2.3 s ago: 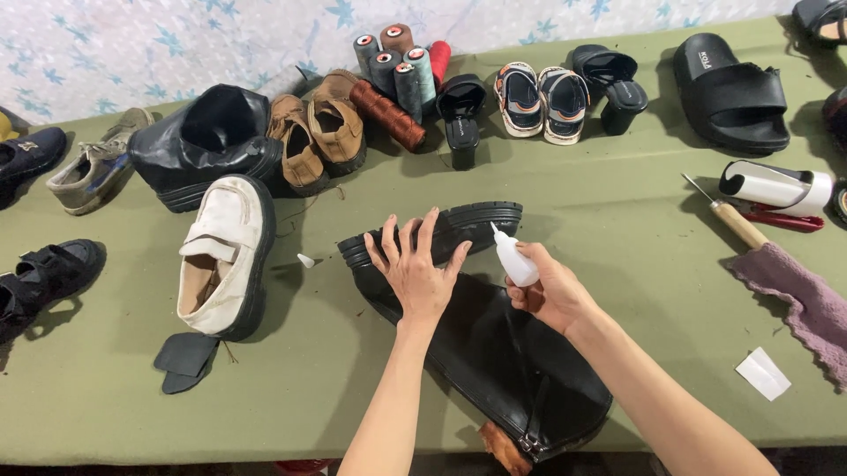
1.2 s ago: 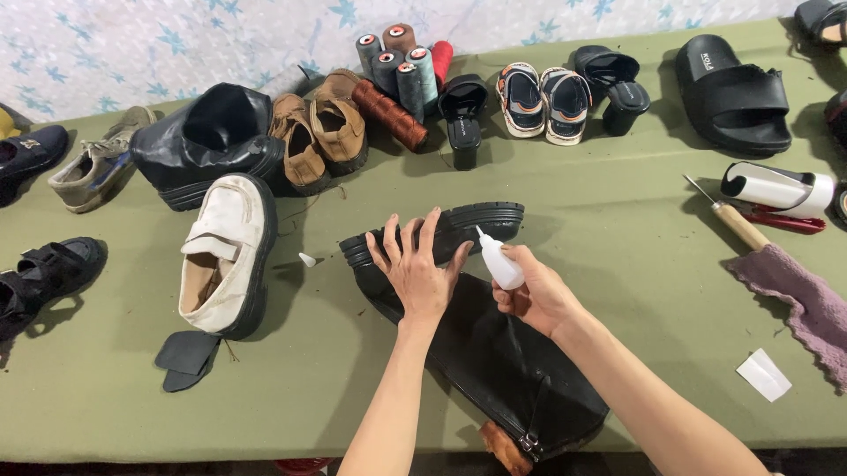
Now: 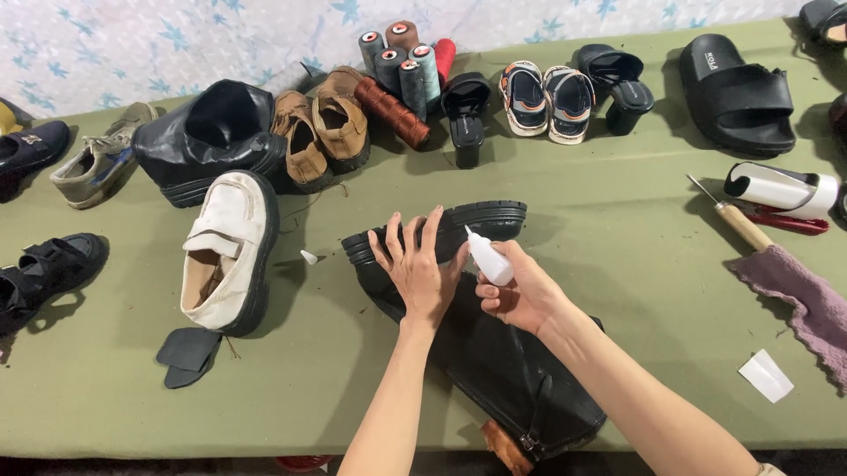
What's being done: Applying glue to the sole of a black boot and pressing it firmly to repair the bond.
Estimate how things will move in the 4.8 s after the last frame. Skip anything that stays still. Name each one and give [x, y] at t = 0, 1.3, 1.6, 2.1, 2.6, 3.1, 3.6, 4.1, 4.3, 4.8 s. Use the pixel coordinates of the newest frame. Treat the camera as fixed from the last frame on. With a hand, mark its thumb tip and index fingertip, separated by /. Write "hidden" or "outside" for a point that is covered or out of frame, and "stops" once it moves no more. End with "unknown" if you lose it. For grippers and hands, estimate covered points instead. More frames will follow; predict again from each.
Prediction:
small white glue bottle: [488, 259] [498, 256] [499, 253] [504, 253] [512, 252] [533, 253] [541, 252] [586, 222] [655, 184] [666, 158]
right hand: [490, 245]/[480, 269] [507, 255]/[511, 251] [493, 264]/[507, 244] [497, 264]/[512, 239] [505, 264]/[521, 239] [524, 263]/[542, 239] [533, 264]/[551, 240] [576, 236]/[598, 216] [639, 194]/[671, 175] [655, 169]/[683, 153]

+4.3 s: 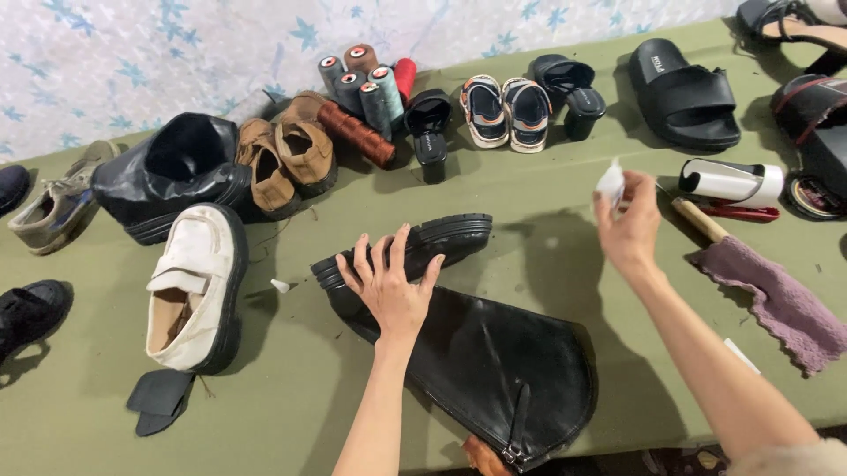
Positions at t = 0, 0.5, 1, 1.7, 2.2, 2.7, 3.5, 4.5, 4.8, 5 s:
small white glue bottle: [610, 185] [620, 160] stops
left hand: [442, 257]/[406, 230] [443, 255]/[407, 229] [442, 254]/[406, 229] [445, 261]/[405, 229] [439, 259]/[406, 229] [435, 253]/[406, 229] [433, 254]/[406, 232] [444, 247]/[422, 220] stops
right hand: [599, 196]/[626, 175] [612, 169]/[636, 153] [599, 183]/[649, 145] [470, 261]/[464, 206] [464, 254]/[464, 213] [465, 249]/[464, 212] [461, 256]/[465, 217] [454, 243]/[454, 215] stops

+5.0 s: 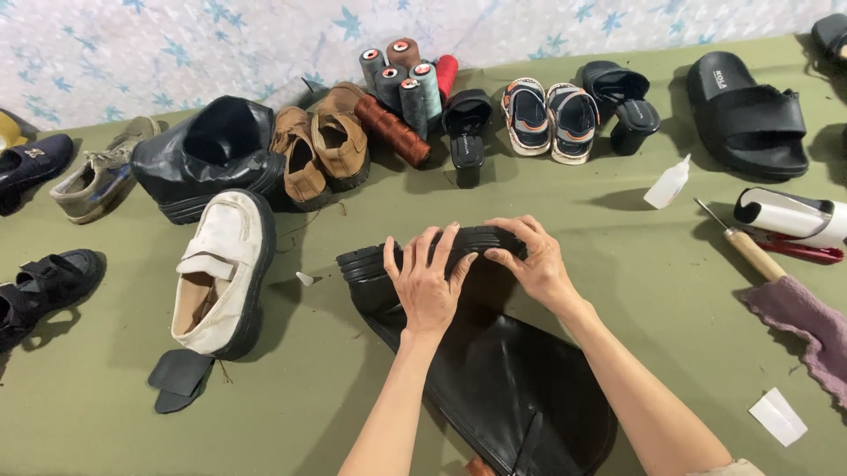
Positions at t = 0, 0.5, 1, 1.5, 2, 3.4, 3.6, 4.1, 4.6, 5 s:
left hand: [475, 253]/[455, 226] [474, 251]/[454, 226] [474, 251]/[454, 226] [473, 251]/[453, 226] [474, 252]/[454, 227] [476, 270]/[430, 226] [391, 253]/[335, 240] [401, 259]/[333, 248] [398, 262]/[332, 247] [416, 265]/[353, 245]
right hand: [486, 252]/[488, 222] [487, 250]/[487, 222] [485, 249]/[487, 221] [486, 251]/[488, 223] [486, 251]/[488, 223] [489, 271]/[499, 230] [491, 265]/[503, 227] [494, 262]/[509, 217] [494, 262]/[510, 215] [454, 248]/[482, 205]

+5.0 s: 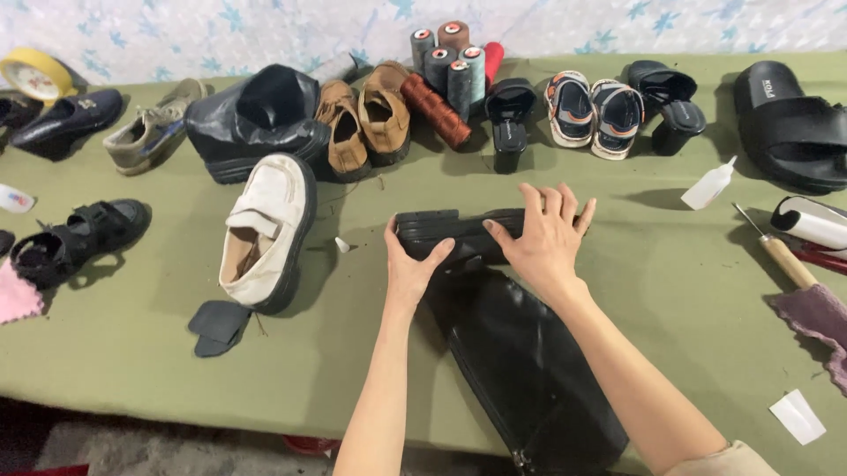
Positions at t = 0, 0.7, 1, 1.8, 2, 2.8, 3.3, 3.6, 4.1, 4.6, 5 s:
left hand: [459, 237]/[394, 215] [452, 237]/[397, 214] [449, 241]/[398, 214] [429, 230]/[405, 206] [429, 227]/[404, 205] [452, 232]/[406, 211] [460, 234]/[402, 215] [463, 236]/[403, 214] [475, 245]/[409, 213] [480, 250]/[410, 219] [479, 250]/[413, 220]
right hand: [492, 227]/[525, 188] [488, 242]/[517, 203] [494, 244]/[517, 209] [502, 221]/[529, 197] [502, 222]/[528, 198] [502, 232]/[525, 203] [503, 230]/[525, 205] [511, 231]/[526, 204] [520, 240]/[532, 207] [535, 239]/[537, 211] [533, 242]/[536, 211]

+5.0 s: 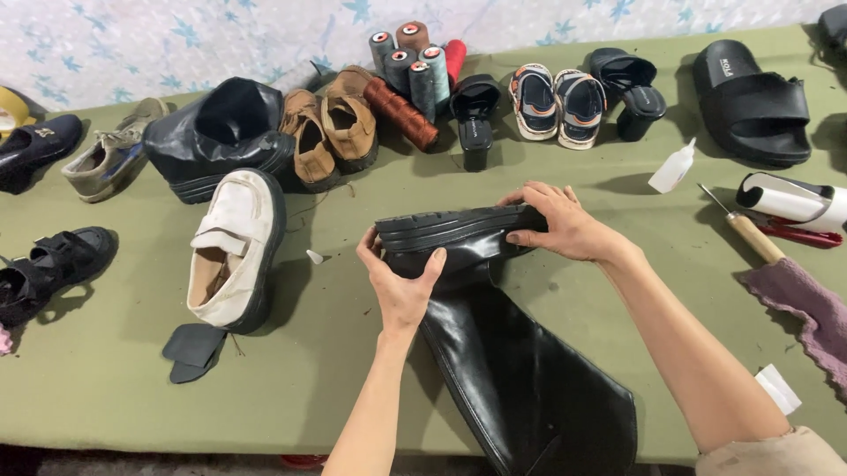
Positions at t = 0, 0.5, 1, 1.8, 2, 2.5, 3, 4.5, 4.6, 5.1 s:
tall black leather zip boot: [488, 331] [486, 332] [487, 332] [485, 330] [485, 330] [485, 325] [482, 327] [448, 277] [451, 266] [441, 265]
left hand: [448, 252]/[380, 227] [445, 252]/[380, 226] [441, 251]/[381, 226] [428, 250]/[382, 226] [427, 250]/[381, 227] [425, 240]/[374, 226] [419, 243]/[373, 229] [360, 232]/[386, 219] [382, 238]/[387, 217] [391, 256]/[395, 237]
right hand: [502, 239]/[503, 207] [502, 239]/[503, 208] [502, 237]/[502, 205] [498, 233]/[498, 203] [500, 232]/[498, 199] [547, 224]/[551, 196] [537, 230]/[545, 199] [560, 203]/[550, 230] [560, 205]/[550, 230] [545, 218]/[550, 232]

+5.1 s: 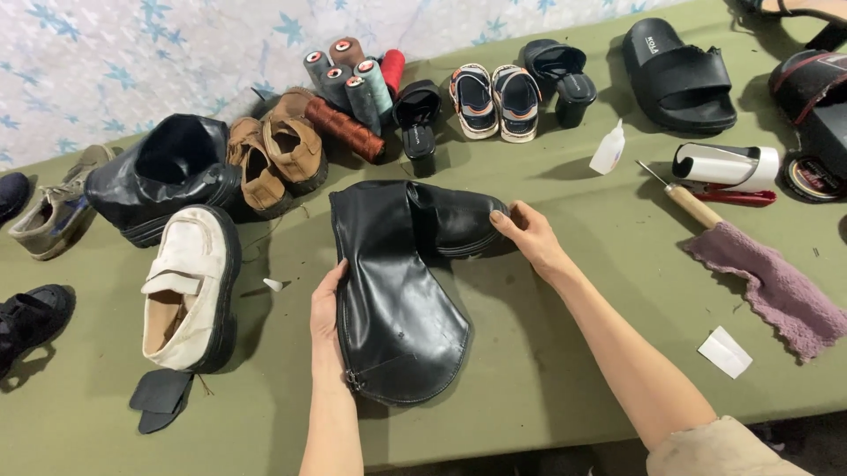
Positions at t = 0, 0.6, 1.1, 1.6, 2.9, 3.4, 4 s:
tall black leather zip boot: [400, 275] [406, 302] [411, 324] [423, 331] [425, 320] stops
small white glue bottle: [607, 149] [607, 149] [607, 149] [607, 149] [607, 149] [614, 151] [508, 220]
left hand: [349, 273]/[352, 253] [323, 272]/[314, 250] [376, 273]/[319, 247] [393, 269]/[315, 237] [446, 233]/[417, 204] [444, 232]/[412, 201] [447, 231]/[404, 194]
right hand: [493, 214]/[502, 227] [488, 220]/[480, 199] [488, 227]/[482, 199] [488, 221]/[486, 194] [594, 174]/[639, 152] [597, 163]/[624, 150] [492, 234]/[511, 202]

